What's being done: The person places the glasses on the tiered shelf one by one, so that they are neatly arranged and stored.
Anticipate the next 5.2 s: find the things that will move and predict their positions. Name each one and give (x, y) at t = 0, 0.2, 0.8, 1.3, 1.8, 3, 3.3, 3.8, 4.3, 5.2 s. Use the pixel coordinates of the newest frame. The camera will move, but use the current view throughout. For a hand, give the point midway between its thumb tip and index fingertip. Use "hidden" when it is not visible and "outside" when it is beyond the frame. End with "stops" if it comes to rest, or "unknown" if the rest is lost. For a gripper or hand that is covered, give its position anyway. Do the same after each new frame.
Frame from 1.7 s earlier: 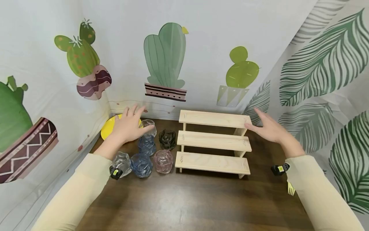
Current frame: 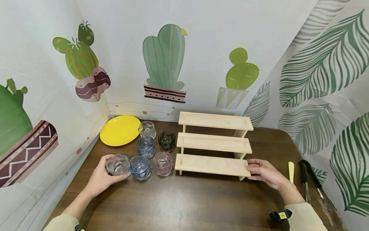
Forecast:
clear glass: (118, 166) (118, 166) (115, 157) (128, 142) (158, 126) (227, 111) (236, 114) stops
left hand: (121, 166) (120, 167) (116, 157) (130, 142) (161, 126) (230, 111) (238, 112) (238, 110) (232, 104) (191, 120)

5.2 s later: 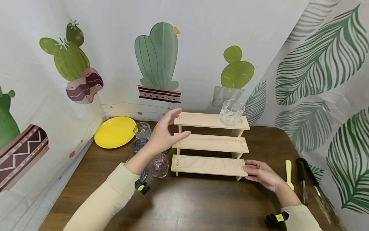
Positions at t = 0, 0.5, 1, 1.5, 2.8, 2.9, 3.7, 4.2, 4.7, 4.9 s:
blue glass: (142, 174) (142, 174) (142, 174) (135, 171) (135, 170) (135, 170) (133, 157) (150, 141) (176, 121) (183, 116)
left hand: (185, 121) (152, 145) (138, 161) (139, 168) (136, 169) (136, 169) (133, 155) (151, 139) (178, 119) (186, 112)

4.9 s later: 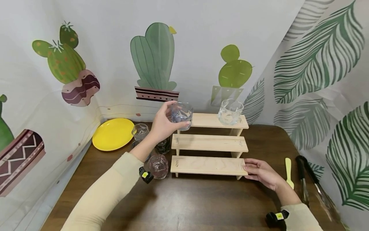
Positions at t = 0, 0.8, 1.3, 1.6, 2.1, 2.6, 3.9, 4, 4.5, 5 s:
blue glass: (180, 116) (191, 111) stops
left hand: (184, 112) (192, 106) (193, 106) (191, 106) (175, 111) (151, 126) (140, 148) (141, 148) (140, 150) (139, 151)

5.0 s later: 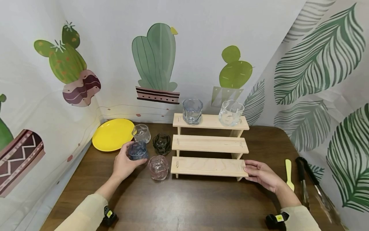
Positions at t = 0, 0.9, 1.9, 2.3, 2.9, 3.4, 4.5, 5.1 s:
blue glass: (137, 151) (136, 148) (186, 143) (211, 141) (228, 139) stops
left hand: (139, 151) (138, 147) (189, 143) (213, 142) (230, 139) (233, 138) (202, 148) (167, 160)

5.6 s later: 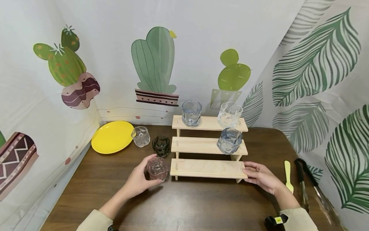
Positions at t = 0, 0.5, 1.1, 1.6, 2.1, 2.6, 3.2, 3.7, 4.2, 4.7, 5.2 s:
pink glass: (157, 169) (157, 169) (157, 169) (156, 162) (166, 151) (180, 141) (189, 139) stops
left hand: (159, 169) (160, 170) (159, 171) (158, 163) (168, 152) (183, 141) (192, 138) (192, 138) (183, 137) (162, 136) (162, 142)

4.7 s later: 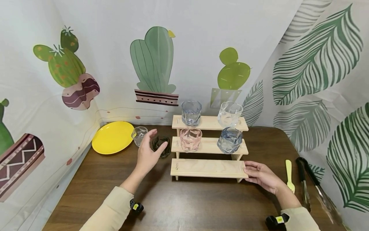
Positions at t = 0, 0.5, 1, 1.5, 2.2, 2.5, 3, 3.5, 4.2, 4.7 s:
dark smoky glass: (163, 146) (161, 145) (161, 146) (159, 146) (153, 153) (158, 159) (185, 167) (213, 166) (228, 165) (230, 165)
left hand: (162, 136) (163, 142) (163, 145) (162, 146) (157, 153) (163, 160) (189, 169) (216, 168) (230, 167) (232, 166)

